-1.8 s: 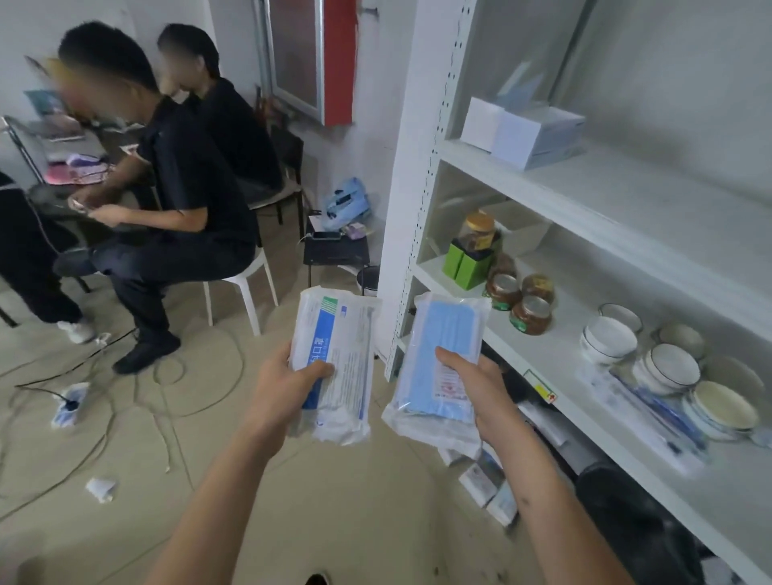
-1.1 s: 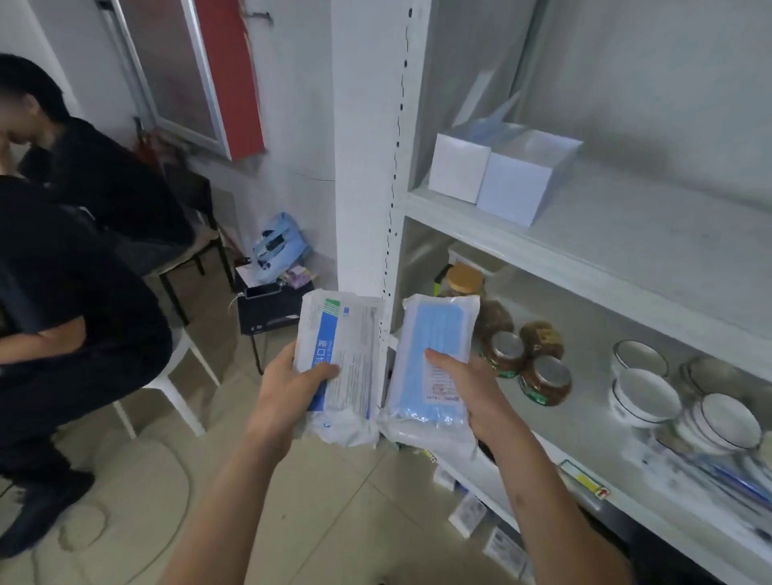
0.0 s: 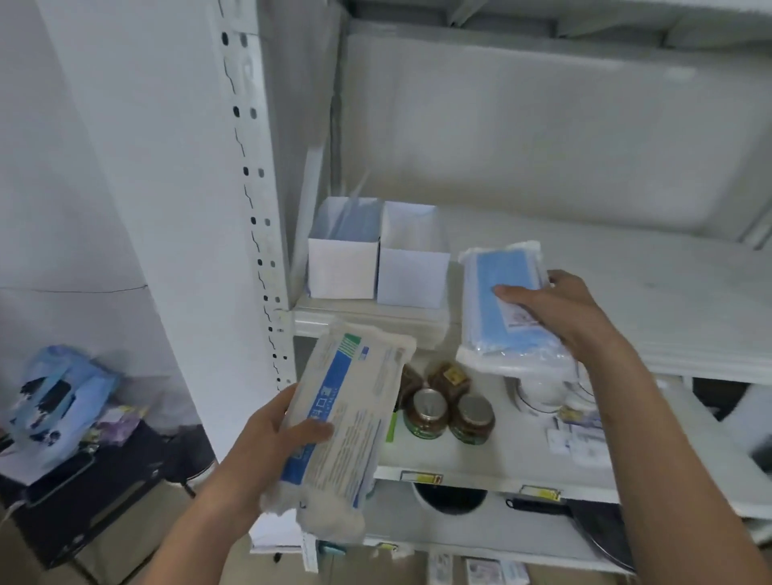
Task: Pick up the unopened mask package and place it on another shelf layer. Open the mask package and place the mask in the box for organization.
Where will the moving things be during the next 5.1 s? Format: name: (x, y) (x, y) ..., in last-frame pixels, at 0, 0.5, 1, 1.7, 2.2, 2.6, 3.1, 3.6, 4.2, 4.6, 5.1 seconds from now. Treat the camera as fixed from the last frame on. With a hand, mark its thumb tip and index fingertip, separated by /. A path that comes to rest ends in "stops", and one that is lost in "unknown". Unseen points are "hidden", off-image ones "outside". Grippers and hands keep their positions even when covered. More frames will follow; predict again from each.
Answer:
white mask package with blue stripe: (343, 426) (441, 382) (529, 293) (478, 264) (473, 257) stops
clear package of blue masks: (509, 309) (483, 288) (470, 258) hidden hidden hidden hidden hidden hidden hidden hidden
stack of loose blue masks: (350, 220) (350, 220) (350, 220) (350, 220) (350, 220) (361, 225) (357, 220) (365, 220) (354, 212) (358, 220) (361, 224)
left hand: (333, 427)/(334, 393) (429, 386)/(423, 355) (511, 300)/(503, 277) (398, 272)/(403, 250) (390, 251)/(402, 243) (351, 215)/(347, 215) (330, 183)/(331, 193) (367, 207)/(365, 197) (374, 225)/(375, 214) (366, 240)/(365, 233) (371, 220)/(366, 213)
right hand: (495, 287)/(519, 285) (491, 254)/(506, 265) (533, 292)/(521, 306) (511, 254)/(509, 253) (505, 264)/(504, 259) (505, 263)/(501, 260) (502, 264)/(501, 259) (502, 267)/(502, 259) (502, 268)/(502, 259) (502, 269)/(504, 259) (503, 262)/(505, 257)

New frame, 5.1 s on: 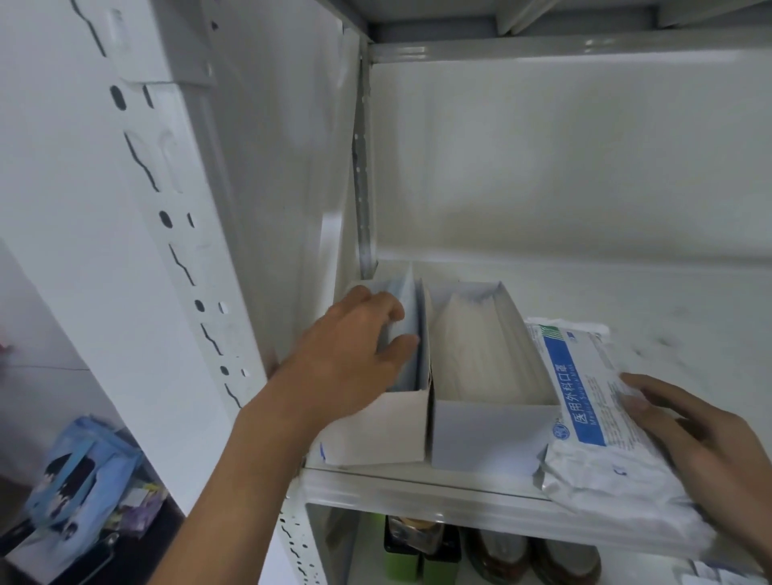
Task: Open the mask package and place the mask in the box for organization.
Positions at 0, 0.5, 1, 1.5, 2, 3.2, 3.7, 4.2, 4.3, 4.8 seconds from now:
stack of loose blue masks: (396, 328) (360, 310) (358, 311) (359, 318) (362, 326) (353, 321) (349, 322) (354, 317) (357, 314) (365, 327)
left hand: (412, 332)/(403, 315) (404, 347)/(401, 327) (367, 362)/(387, 358) (340, 366)/(343, 367) (349, 375)/(359, 361) (362, 376)/(376, 373) (370, 377)/(386, 365) (357, 386)/(386, 359) (368, 383)/(380, 356) (403, 383)/(418, 348)
right hand: (634, 391)/(628, 372) (465, 344)/(435, 325) (386, 330)/(385, 310) (356, 339)/(391, 342) (388, 324)/(413, 349) (370, 334)/(375, 327) (397, 341)/(387, 354) (388, 362)/(382, 349) (388, 365)/(382, 354) (540, 326)/(512, 318)

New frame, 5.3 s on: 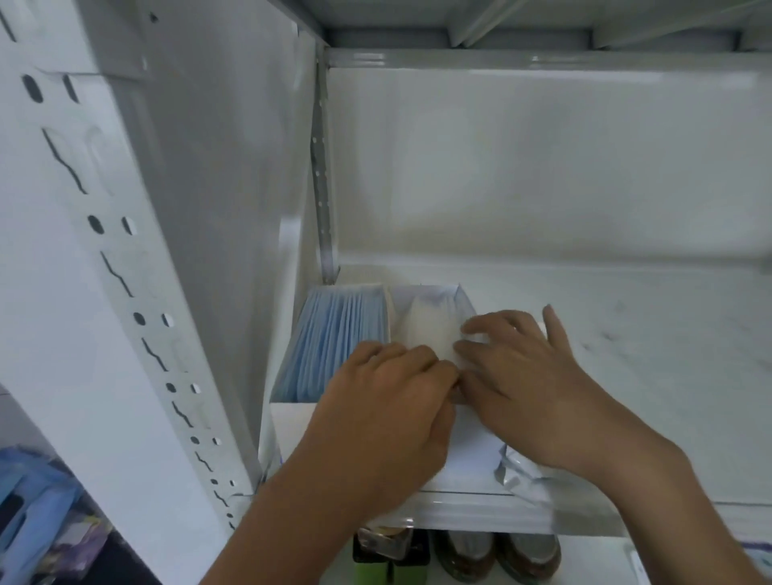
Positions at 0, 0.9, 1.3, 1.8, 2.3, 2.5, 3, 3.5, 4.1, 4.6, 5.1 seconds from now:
stack of loose white masks: (431, 329) (459, 351) (442, 329) (421, 326) (431, 336) (425, 322) (432, 332) (434, 333) (429, 334) (427, 315) (426, 333)
left hand: (442, 387)/(447, 395) (443, 371)/(444, 344) (441, 358)/(429, 329) (410, 363)/(414, 348) (410, 359)/(419, 353) (412, 361)/(425, 342) (429, 349)/(423, 375) (427, 359)/(427, 364) (432, 352)/(426, 365) (426, 367)/(434, 366) (412, 356)/(427, 340)
right hand: (465, 363)/(457, 369) (483, 349)/(450, 312) (444, 363)/(448, 335) (422, 364)/(414, 361) (455, 332)/(435, 296) (424, 352)/(421, 341) (456, 350)/(459, 349) (448, 341)/(442, 307) (460, 351)/(482, 383) (468, 365)/(457, 369) (433, 347)/(410, 307)

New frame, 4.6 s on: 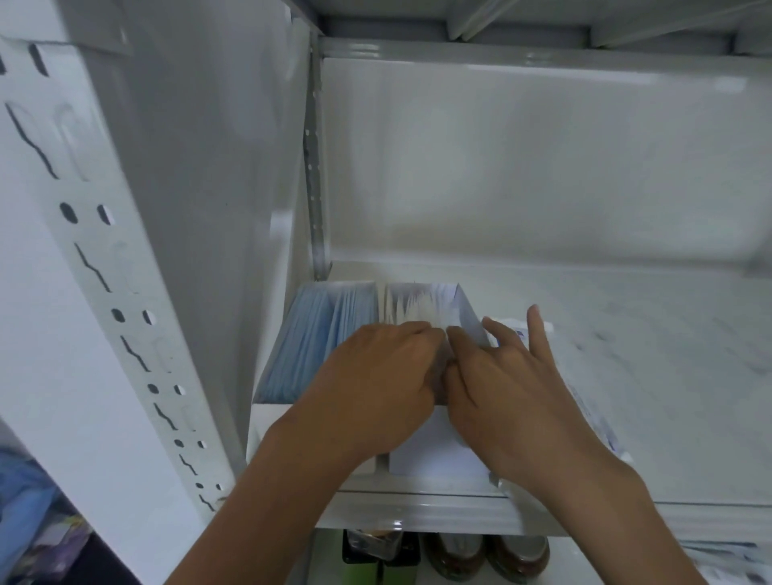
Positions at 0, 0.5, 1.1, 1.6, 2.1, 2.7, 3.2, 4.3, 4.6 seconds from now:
white mask package with blue stripe: (572, 398) (572, 398) (572, 398) (572, 398) (572, 398) (572, 398) (572, 398) (517, 382) (518, 382)
stack of loose white masks: (422, 314) (421, 332) (425, 339) (423, 326) (424, 323) (430, 342) stops
left hand: (420, 367)/(429, 366) (407, 356)/(422, 340) (412, 351)/(425, 348) (407, 361)/(414, 364) (413, 370)/(412, 366) (380, 411)/(371, 362) (385, 413)/(384, 362) (397, 427)/(419, 384) (363, 391)/(363, 347)
right hand: (464, 366)/(451, 369) (428, 347)/(404, 305) (451, 340)/(444, 339) (439, 369)/(420, 340) (435, 387)/(427, 355) (415, 429)/(411, 344) (450, 403)/(451, 320) (499, 400)/(518, 378) (529, 379)/(531, 366)

